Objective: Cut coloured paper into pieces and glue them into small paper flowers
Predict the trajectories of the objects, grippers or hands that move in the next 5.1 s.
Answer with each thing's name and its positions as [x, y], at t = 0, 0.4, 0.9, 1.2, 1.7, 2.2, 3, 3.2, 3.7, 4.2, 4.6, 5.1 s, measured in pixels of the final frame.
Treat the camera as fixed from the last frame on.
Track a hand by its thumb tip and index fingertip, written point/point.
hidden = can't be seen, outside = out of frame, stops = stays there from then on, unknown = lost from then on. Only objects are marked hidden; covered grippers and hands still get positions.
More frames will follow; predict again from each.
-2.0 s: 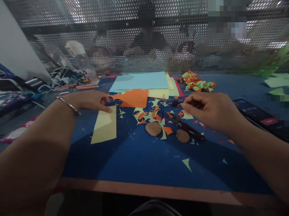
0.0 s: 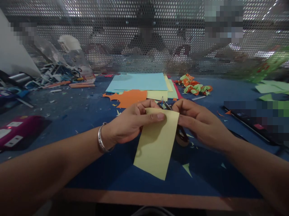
yellow paper rectangle: [156, 143] [146, 138] [145, 139] [144, 140] [144, 140] [145, 141] [146, 139] [146, 140] [145, 143] [147, 147] [146, 148] [147, 152]
dark-handled snips: [180, 126] [173, 112] [174, 117] [174, 117] [174, 117] [174, 117] [175, 117] [175, 117] [173, 118] [173, 118] [172, 119] [171, 119]
left hand: [167, 116]/[155, 115] [161, 112]/[152, 113] [163, 116]/[156, 115] [163, 117]/[156, 117] [163, 116]/[156, 117] [163, 117]/[156, 117] [163, 118]/[157, 120] [162, 118]/[158, 121] [164, 121]/[161, 123] [167, 122]/[161, 126] [167, 124]/[160, 128] [166, 125]/[160, 130]
right hand: [172, 115]/[176, 117] [174, 109]/[174, 117] [170, 119]/[173, 122] [170, 120]/[173, 123] [170, 121]/[173, 124] [172, 119]/[173, 124] [172, 118]/[175, 124] [172, 119]/[175, 124] [171, 120]/[174, 125] [170, 120]/[173, 126] stops

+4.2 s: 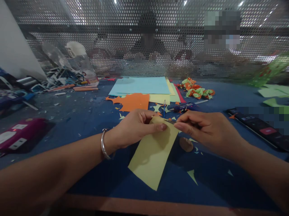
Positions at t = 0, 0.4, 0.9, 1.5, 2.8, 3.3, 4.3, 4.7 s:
yellow paper rectangle: [153, 152] [152, 154] [152, 159] [150, 164] [150, 171] [151, 171] [123, 139] [111, 132]
dark-handled snips: [177, 122] [177, 123] [176, 124] [176, 125] [181, 129] [181, 129] [184, 127] [184, 129]
left hand: [172, 127]/[165, 130] [172, 129]/[165, 132] [171, 130]/[164, 134] [171, 133]/[166, 136] [175, 142]/[168, 141] [175, 143]/[169, 143] [143, 121]/[138, 123] [153, 118]/[163, 113]
right hand: [175, 125]/[178, 130] [175, 126]/[178, 131] [173, 126]/[177, 132] [172, 128]/[175, 133] [171, 131]/[174, 136] [170, 131]/[174, 137] [171, 130]/[175, 135] [171, 131]/[177, 139]

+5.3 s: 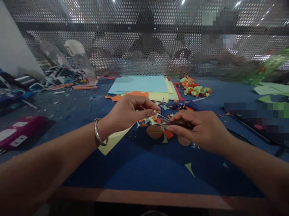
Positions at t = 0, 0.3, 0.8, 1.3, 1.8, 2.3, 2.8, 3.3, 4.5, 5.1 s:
dark-handled snips: [176, 122] [180, 117] [178, 117] [176, 118] [175, 119] [174, 119] [183, 114] [179, 122] [188, 127] hidden
thin yellow paper strip: [157, 115] [166, 127] [165, 120] [165, 118] [166, 119] [166, 119] [170, 128] [166, 128] [165, 125] [166, 133]
left hand: [157, 114]/[159, 113] [163, 117]/[160, 114] [166, 116]/[154, 105] [172, 120]/[159, 111] [177, 121]/[160, 113] [178, 121]/[161, 112] [171, 120]/[156, 111] [164, 118]/[154, 108] [168, 128]/[160, 113] [167, 131]/[161, 114]
right hand: [166, 128]/[171, 128] [171, 122]/[175, 120] [171, 122]/[174, 122] [171, 122]/[174, 124] [171, 122]/[175, 125] [171, 123]/[175, 127] [173, 117]/[179, 119] [175, 124]/[184, 124] [168, 127]/[168, 128] [166, 127]/[166, 128]

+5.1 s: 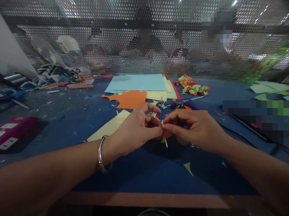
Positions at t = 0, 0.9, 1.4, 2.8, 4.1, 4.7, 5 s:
thin yellow paper strip: [164, 133] [166, 138] [163, 131] [162, 126] [162, 129] stops
left hand: [165, 131]/[160, 114] [170, 137]/[164, 119] [167, 123]/[156, 113] [166, 135]/[163, 117] [164, 130]/[161, 114] [163, 124]/[160, 124] [164, 125]/[160, 127]
right hand: [164, 126]/[164, 128] [167, 127]/[169, 131] [171, 125]/[167, 125] [164, 129]/[161, 120] [164, 127]/[162, 122] [167, 128]/[161, 128] [167, 130]/[159, 129]

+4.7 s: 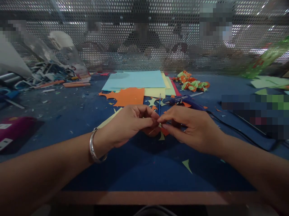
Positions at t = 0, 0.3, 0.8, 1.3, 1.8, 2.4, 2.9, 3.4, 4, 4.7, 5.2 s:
left hand: [160, 122]/[158, 122] [162, 123]/[158, 124] [160, 118]/[157, 107] [156, 109]/[146, 96] [157, 115]/[149, 98] [159, 118]/[149, 101] [158, 117]/[149, 100] [162, 124]/[155, 106] [164, 129]/[159, 109] [164, 130]/[161, 111] [164, 135]/[162, 112]

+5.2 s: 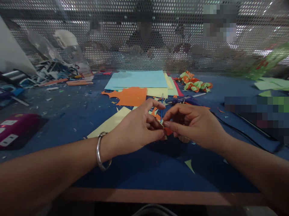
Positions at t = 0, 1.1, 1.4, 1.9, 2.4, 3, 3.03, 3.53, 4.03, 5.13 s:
thin yellow paper strip: [162, 123] [163, 122] [162, 123] [155, 110] [155, 107] [153, 103] [153, 103] [151, 102] [151, 101] [158, 113]
blue pencil: [163, 107] [163, 107] [163, 107] [163, 107] [163, 107] [163, 107] [163, 107] [163, 107] [155, 100] [166, 117]
left hand: [167, 134]/[166, 111] [170, 130]/[164, 113] [171, 134]/[166, 116] [161, 114]/[154, 103] [160, 108]/[153, 107] [159, 106]/[152, 104] [159, 105]/[152, 104] [158, 104]/[150, 102] [155, 102]/[150, 100] [165, 117]/[159, 114]
right hand: [164, 124]/[166, 122] [165, 122]/[164, 118] [166, 123]/[165, 119] [186, 102]/[185, 101] [174, 117]/[173, 119] [161, 114]/[163, 115] [161, 114]/[163, 114] [161, 113]/[161, 113] [162, 112]/[159, 118] [169, 117]/[165, 116]

